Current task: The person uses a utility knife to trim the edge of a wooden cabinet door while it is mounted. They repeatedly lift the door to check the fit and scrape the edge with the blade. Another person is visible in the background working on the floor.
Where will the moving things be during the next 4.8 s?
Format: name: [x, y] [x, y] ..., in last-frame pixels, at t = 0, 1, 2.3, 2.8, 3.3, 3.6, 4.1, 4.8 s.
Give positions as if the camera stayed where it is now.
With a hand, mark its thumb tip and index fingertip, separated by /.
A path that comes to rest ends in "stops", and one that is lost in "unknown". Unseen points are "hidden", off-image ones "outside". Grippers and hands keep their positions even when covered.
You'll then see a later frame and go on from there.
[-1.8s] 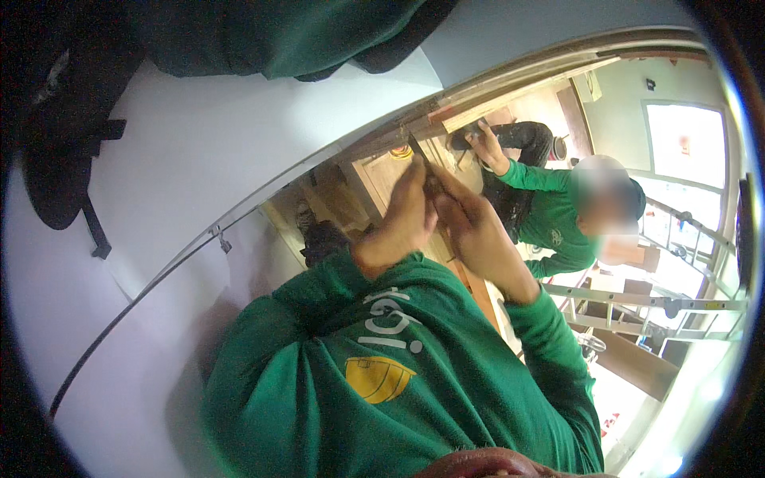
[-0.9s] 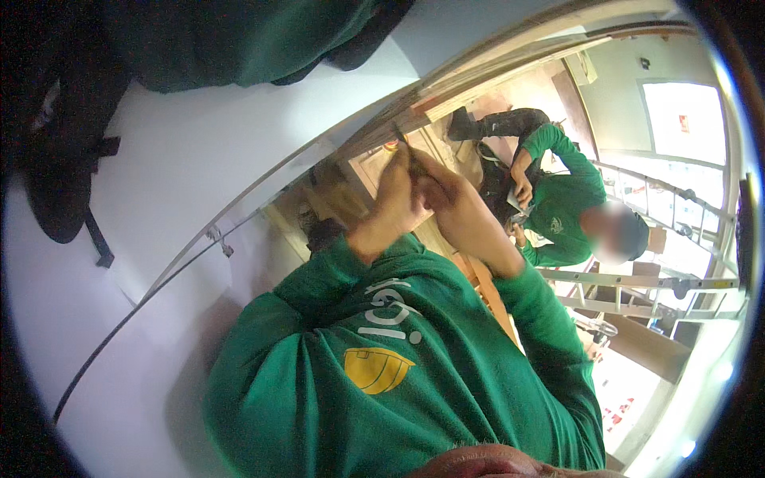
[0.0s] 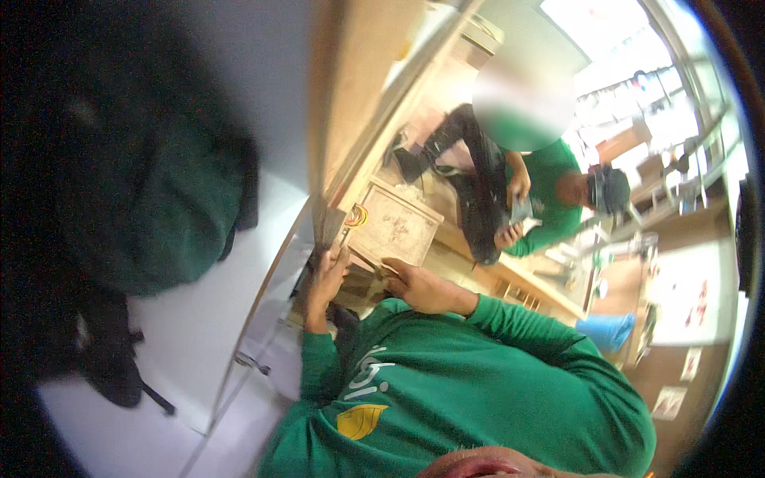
wood chisel with brown handle: [375, 270] [421, 304] [405, 311] [393, 309] [397, 313] [401, 310] [413, 308] [408, 303]
left hand: [345, 249]/[345, 254] [246, 192]/[242, 185] [303, 181]/[279, 179] [312, 187]/[287, 182] [307, 188]/[286, 183] [314, 185]/[292, 175] [317, 179]/[291, 172] [317, 176]/[294, 170]
right hand: [387, 284]/[381, 265] [436, 316]/[426, 304] [416, 324]/[408, 311] [403, 325]/[397, 310] [408, 327]/[402, 314] [416, 326]/[407, 310] [425, 322]/[418, 310] [422, 318]/[414, 305]

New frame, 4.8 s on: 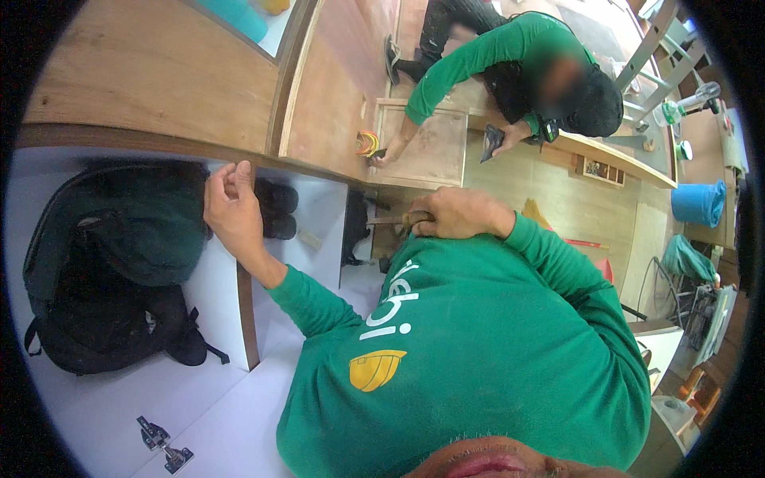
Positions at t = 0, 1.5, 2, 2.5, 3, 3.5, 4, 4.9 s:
wood chisel with brown handle: [404, 220] [393, 216] [378, 211] [369, 186] [352, 170] [337, 156] [331, 166] [327, 165]
left hand: [244, 164]/[233, 168] [249, 166]/[235, 170] [249, 169]/[236, 172] [252, 164]/[238, 168] [360, 165]/[341, 165] [340, 152]/[345, 133] [327, 167]/[332, 155] [317, 163]/[321, 152]
right hand: [419, 232]/[416, 219] [399, 230]/[403, 215] [391, 230]/[396, 212] [392, 204]/[385, 184] [380, 153]/[357, 153] [349, 168]/[333, 162] [334, 169]/[344, 171] [324, 177]/[324, 175]

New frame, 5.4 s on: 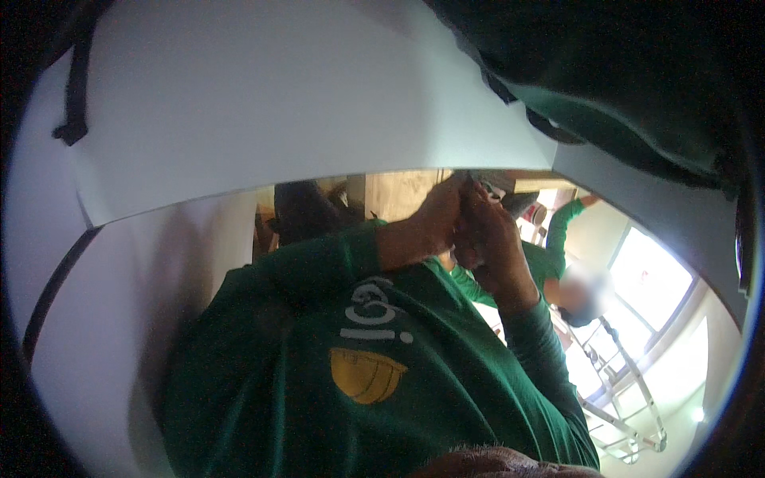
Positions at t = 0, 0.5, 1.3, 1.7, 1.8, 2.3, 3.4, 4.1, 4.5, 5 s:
wood chisel with brown handle: [467, 202] [459, 195] [457, 194] [457, 192] [452, 187] [442, 180] [451, 196] [446, 189] [444, 182] [440, 181]
left hand: [460, 163]/[482, 186] [458, 166]/[477, 181] [453, 161]/[472, 179] [452, 158]/[474, 178] [450, 156]/[472, 176] [449, 159]/[463, 170] [452, 166]/[465, 180] [451, 173]/[459, 182] [446, 157]/[459, 169] [438, 152]/[456, 165]
right hand: [459, 225]/[456, 199] [456, 218]/[457, 193] [460, 206]/[452, 203] [454, 214]/[448, 189] [446, 227]/[446, 191] [445, 201]/[444, 186] [453, 194]/[442, 202] [449, 190]/[439, 201] [438, 212]/[442, 188] [441, 190]/[437, 193]

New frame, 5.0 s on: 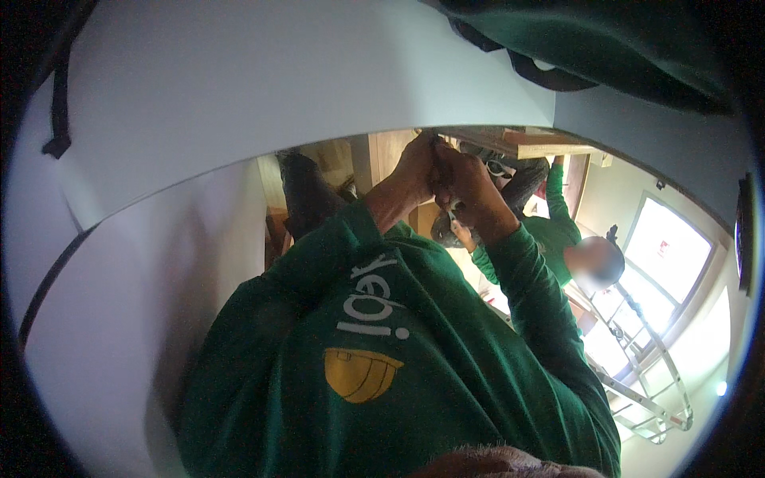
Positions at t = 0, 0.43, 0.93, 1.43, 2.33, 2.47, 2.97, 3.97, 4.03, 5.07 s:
wood chisel with brown handle: [436, 158] [433, 154] [435, 165] [436, 170] [421, 158] [420, 153] [419, 149] [418, 152] [419, 147] [417, 140]
left hand: [432, 131]/[451, 141] [429, 132]/[444, 144] [429, 133]/[442, 142] [441, 145]/[448, 149] [424, 139]/[429, 150] [428, 135]/[432, 145] [414, 126]/[436, 136] [411, 129]/[434, 146] [408, 123]/[431, 144] [411, 120]/[429, 134]
right hand: [437, 166]/[434, 170] [434, 165]/[426, 162] [436, 175]/[428, 154] [426, 184]/[428, 161] [421, 160]/[418, 166] [421, 175]/[419, 163] [416, 171]/[417, 156] [416, 176]/[413, 162] [419, 173]/[415, 158] [416, 145]/[414, 154]

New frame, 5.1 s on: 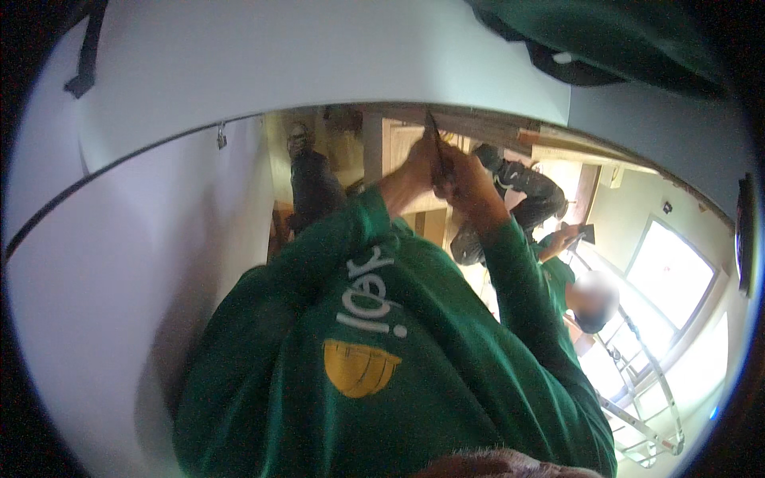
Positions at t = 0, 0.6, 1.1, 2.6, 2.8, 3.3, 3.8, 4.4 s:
wood chisel with brown handle: [439, 146] [431, 159] [423, 181] [446, 239] [450, 238] [468, 248] [452, 214] [446, 209]
left hand: [433, 125]/[450, 141] [456, 158]/[459, 159] [427, 177]/[427, 175] [412, 166]/[404, 133] [428, 171]/[420, 131] [461, 214]/[479, 231] [443, 183]/[458, 206] [440, 182]/[452, 206]
right hand: [439, 150]/[435, 159] [428, 179]/[426, 157] [422, 185]/[419, 167] [449, 246]/[437, 250] [452, 247]/[444, 250] [483, 276]/[466, 258] [466, 242]/[449, 232] [459, 237]/[441, 227]

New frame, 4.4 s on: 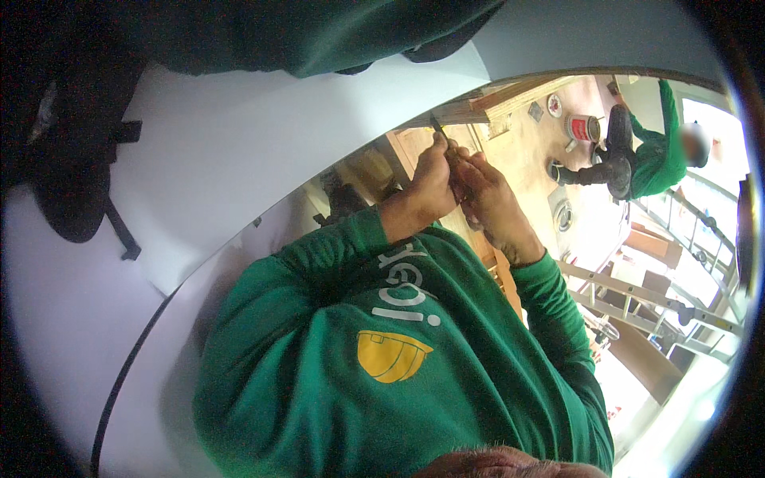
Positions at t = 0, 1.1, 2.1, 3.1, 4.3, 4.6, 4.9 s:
wood chisel with brown handle: [451, 153] [473, 168] [513, 238] [497, 200] [496, 331] [491, 330] [493, 325]
left hand: [438, 134]/[458, 149] [455, 141]/[475, 160] [458, 124]/[436, 102] [460, 253]/[439, 247] [490, 334]/[488, 319] [485, 333]/[482, 324] [489, 329]/[487, 326]
right hand: [469, 171]/[451, 170] [499, 190]/[483, 181] [509, 239]/[506, 241] [507, 211]/[505, 203] [508, 334]/[495, 331] [501, 331]/[490, 327] [488, 341]/[476, 335]

